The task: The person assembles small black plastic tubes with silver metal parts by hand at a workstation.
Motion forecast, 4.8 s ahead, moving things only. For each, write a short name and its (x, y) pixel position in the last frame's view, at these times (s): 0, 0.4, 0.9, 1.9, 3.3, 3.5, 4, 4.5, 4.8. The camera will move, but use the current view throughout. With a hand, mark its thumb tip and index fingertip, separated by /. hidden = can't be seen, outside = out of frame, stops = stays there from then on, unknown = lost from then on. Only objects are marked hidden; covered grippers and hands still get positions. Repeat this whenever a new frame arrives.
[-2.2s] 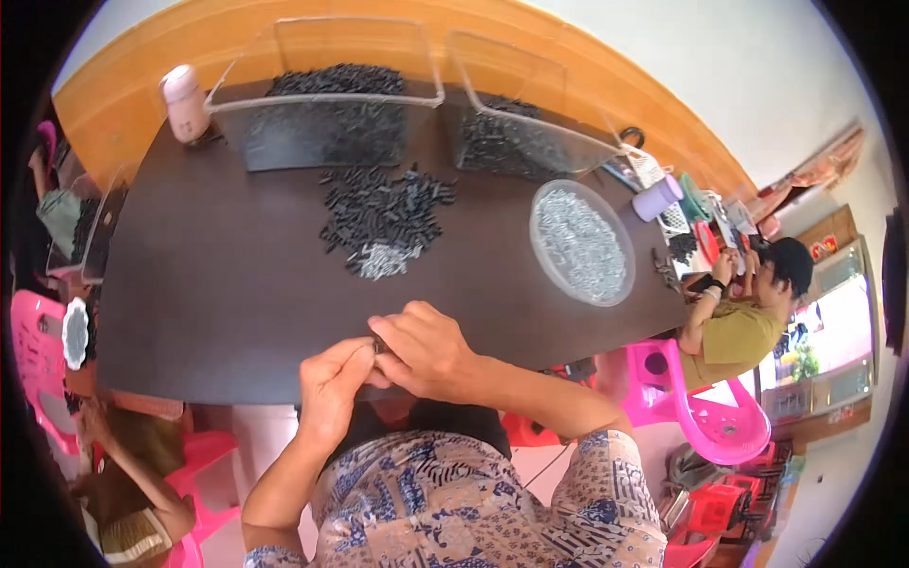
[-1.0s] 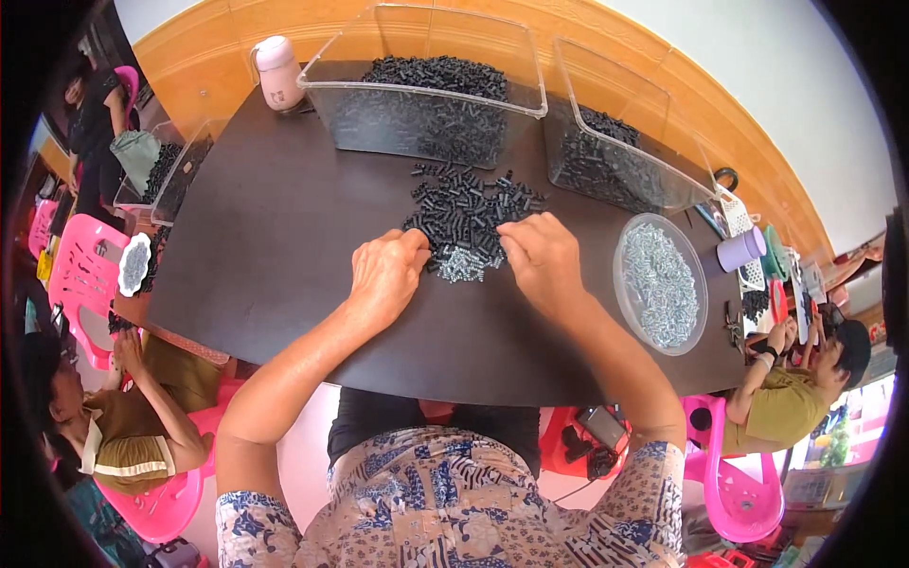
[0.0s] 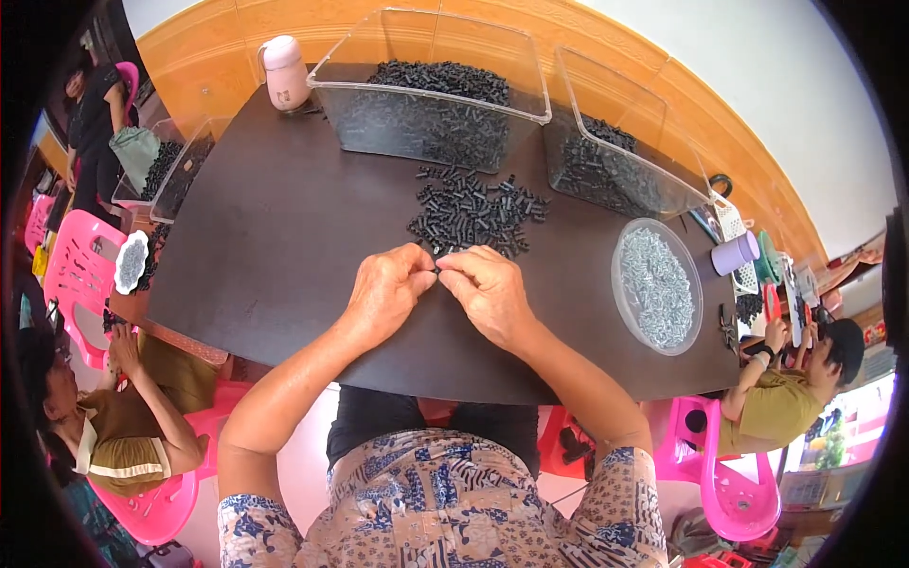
small black plastic tube: (435, 270) (432, 281) (439, 298) (486, 316) hidden (489, 320) (494, 314) hidden hidden
left hand: (427, 274)/(423, 270) (432, 288)/(429, 284) (436, 309)/(434, 297) (399, 270)/(400, 255) (497, 243)/(498, 239) (495, 242)/(497, 237) (469, 280)/(469, 269) (410, 303)/(412, 290) (387, 306)/(386, 295)
right hand: (448, 274)/(445, 261) (440, 285)/(440, 274) (449, 297)/(444, 289) (495, 318)/(490, 304) unknown

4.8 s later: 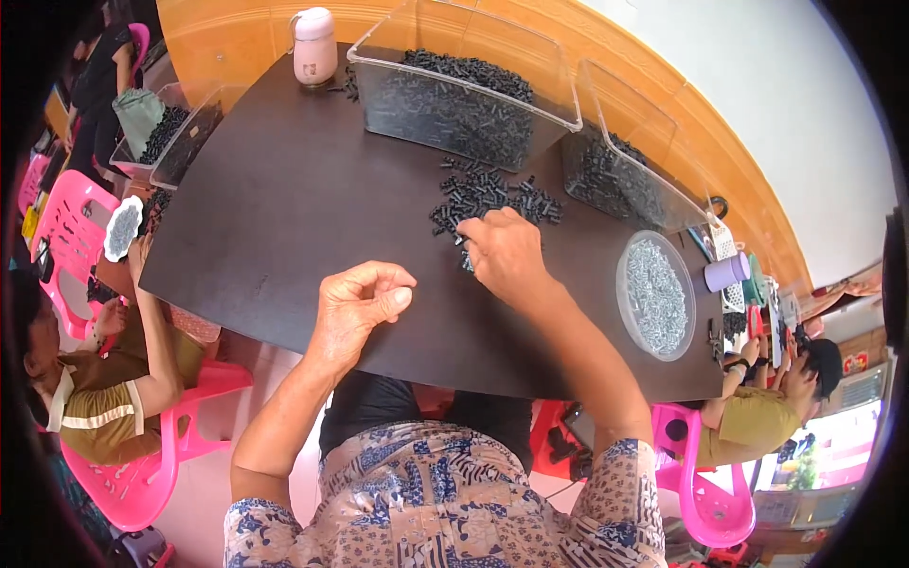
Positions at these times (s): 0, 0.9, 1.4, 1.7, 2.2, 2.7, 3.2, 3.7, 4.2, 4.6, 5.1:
small black plastic tube: (433, 289) (428, 286) (444, 296) (454, 304) (463, 313) (457, 332) (459, 323) (456, 327) (459, 327) (459, 322) (457, 318)
left hand: (411, 292)/(409, 282) (418, 283)/(422, 279) (432, 304)/(437, 296) (449, 310)/(453, 301) (454, 317)/(460, 308) (449, 325)/(461, 329) (453, 325)/(462, 330) (450, 319)/(461, 324) (452, 326)/(459, 329) (454, 330)/(459, 323) (451, 323)/(453, 327)
right hand: (472, 242)/(468, 232) (447, 285)/(441, 278) (444, 323)/(442, 288) (485, 304)/(481, 289) (481, 310)/(475, 294) (480, 327)/(471, 316) (472, 320)/(469, 307) (471, 324)/(467, 316) (471, 322)/(468, 314) (473, 318)/(470, 309) (466, 321)/(464, 307)

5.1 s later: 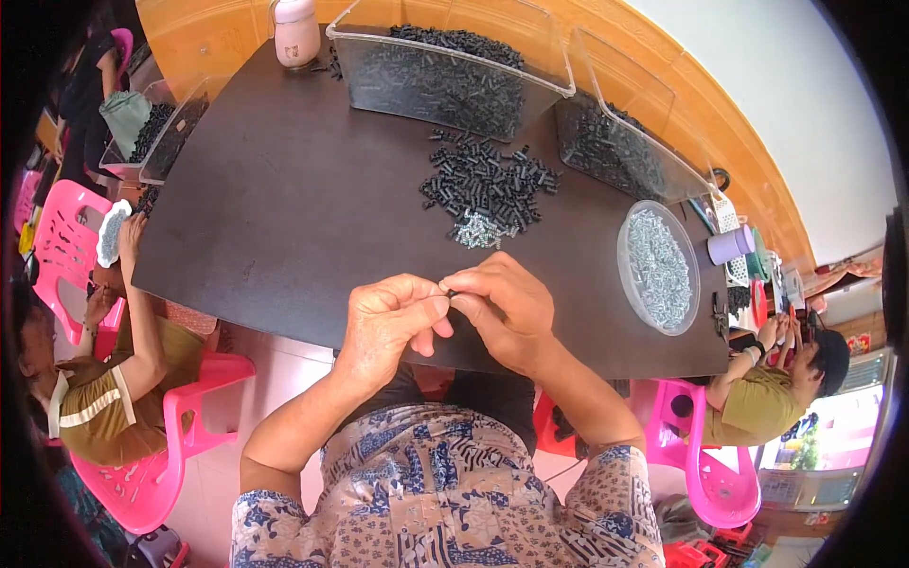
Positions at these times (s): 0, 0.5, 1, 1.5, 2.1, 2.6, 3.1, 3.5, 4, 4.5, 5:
small black plastic tube: (450, 294) (454, 300) (453, 301) (450, 299) (448, 297) (441, 302) (438, 302) (443, 304) (447, 306) (462, 315) (488, 331)
left hand: (444, 299)/(447, 304) (445, 301)/(449, 304) (446, 302)/(448, 308) (451, 303)/(455, 300) (441, 307)/(448, 296) (433, 305)/(445, 298) (429, 306)/(442, 301) (438, 308)/(448, 300) (438, 311)/(447, 308) (447, 312)/(457, 312) (484, 331)/(484, 327)
right hand: (460, 297)/(456, 281) (452, 316)/(454, 283) (455, 310)/(452, 281) (458, 302)/(454, 284) (461, 289)/(459, 274) (457, 290)/(455, 283) (452, 297)/(451, 285) (455, 289)/(456, 288) (460, 311)/(456, 296) (463, 331)/(475, 300) (499, 342)/(509, 322)

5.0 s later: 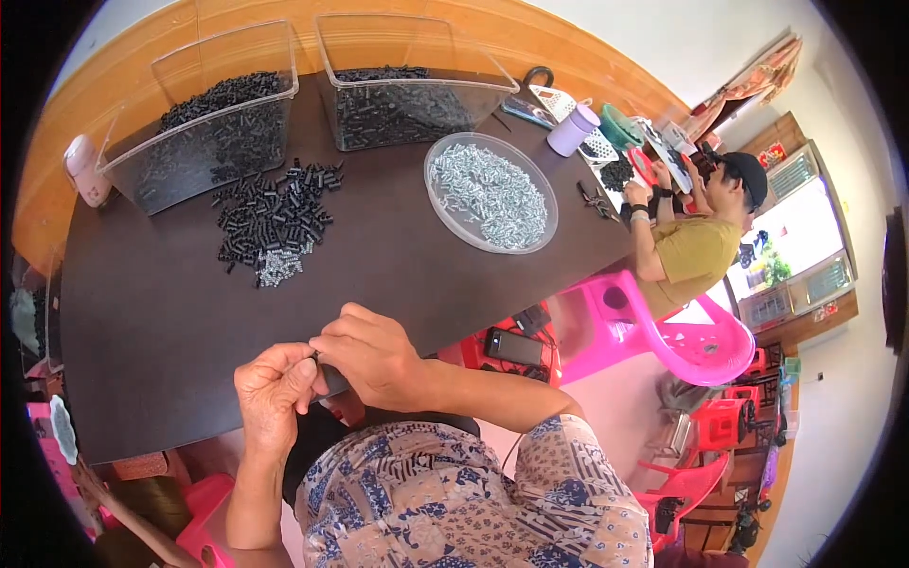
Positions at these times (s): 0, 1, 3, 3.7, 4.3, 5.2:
small black plastic tube: (314, 356) (317, 354) (337, 224) hidden hidden hidden
small dark metal clip: hidden hidden hidden hidden (310, 252) (336, 257)
left hand: (310, 359)/(316, 353) (315, 360)/(324, 354) (277, 340)/(291, 329) (245, 308)/(238, 291) (252, 299)/(246, 295) (221, 281)/(214, 272)
right hand: (329, 361)/(320, 341) (329, 348)/(310, 337) (349, 236)/(336, 204) (352, 155)/(342, 146) (321, 257)/(315, 249) (339, 291)/(330, 265)

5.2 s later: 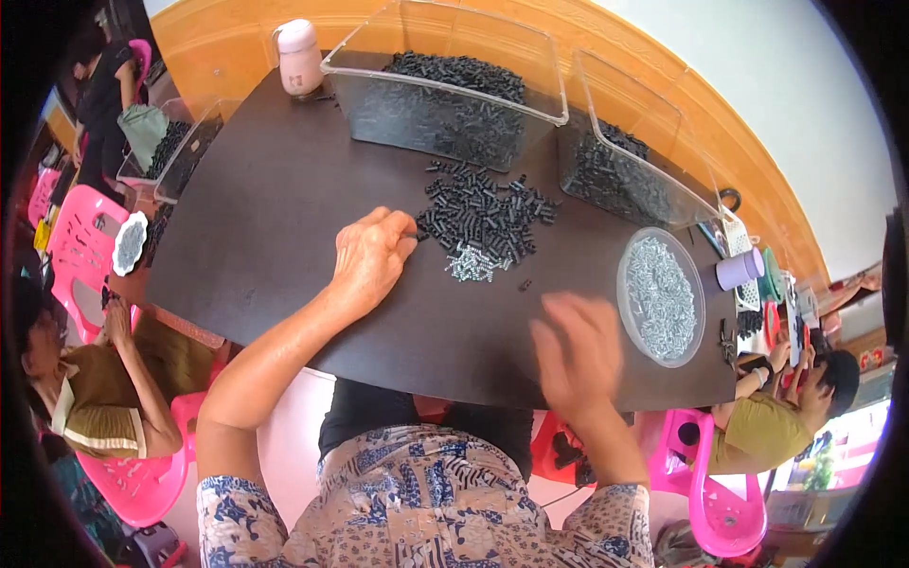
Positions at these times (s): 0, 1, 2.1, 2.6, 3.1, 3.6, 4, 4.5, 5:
small black plastic tube: hidden hidden (446, 258) (431, 294) (470, 271) (473, 250) (473, 253) (467, 232) (458, 280)
small silver metal part: hidden hidden hidden hidden (477, 280) (479, 267) (480, 265) (490, 262) (466, 277)
left hand: (408, 241)/(406, 229) (488, 221)/(488, 216) (443, 266)/(439, 255) (430, 303)/(429, 292) (463, 280)/(465, 265) (471, 259)/(464, 247) (471, 262)/(462, 250) (462, 237)/(463, 226) (452, 285)/(455, 275)
right hand: (537, 328)/(549, 305) (629, 553)/(623, 559) (494, 282)/(500, 276) (501, 274)/(507, 273) (478, 288)/(471, 287) (477, 280)/(477, 273) (477, 274)/(478, 271) (496, 265)/(500, 259) (479, 282)/(478, 275)

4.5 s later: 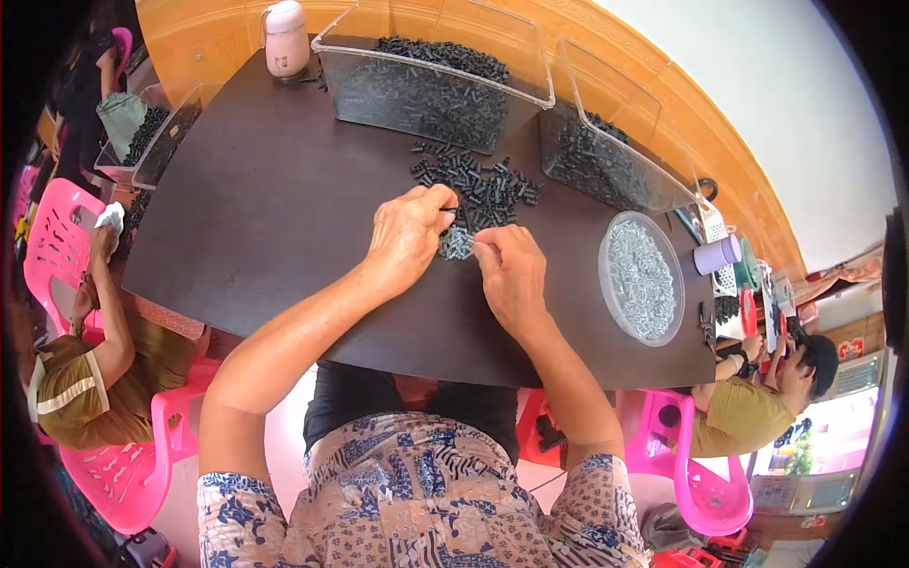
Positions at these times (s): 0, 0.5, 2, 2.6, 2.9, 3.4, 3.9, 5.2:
small dark metal clip: (510, 264) (510, 264) (510, 264) (510, 264) (510, 264) (510, 264) (510, 264) (455, 316)
small black plastic tube: (450, 210) (443, 257) (437, 292) (440, 307) (439, 310) (444, 309) (451, 319) (449, 320)
small silver metal part: (473, 240) (451, 254) hidden hidden hidden hidden hidden hidden
left hand: (446, 215)/(446, 205) (436, 263)/(439, 254) (429, 291)/(429, 282) (427, 304)/(431, 298) (425, 305)/(429, 297) (433, 307)/(439, 299) (452, 329)/(452, 317) (449, 328)/(449, 315)
right hand: (479, 244)/(483, 237) (464, 259)/(463, 251) (455, 299)/(442, 278) (455, 311)/(449, 292) (455, 314)/(459, 303) (458, 314)/(455, 299) (514, 283)/(518, 278) (473, 321)/(464, 311)

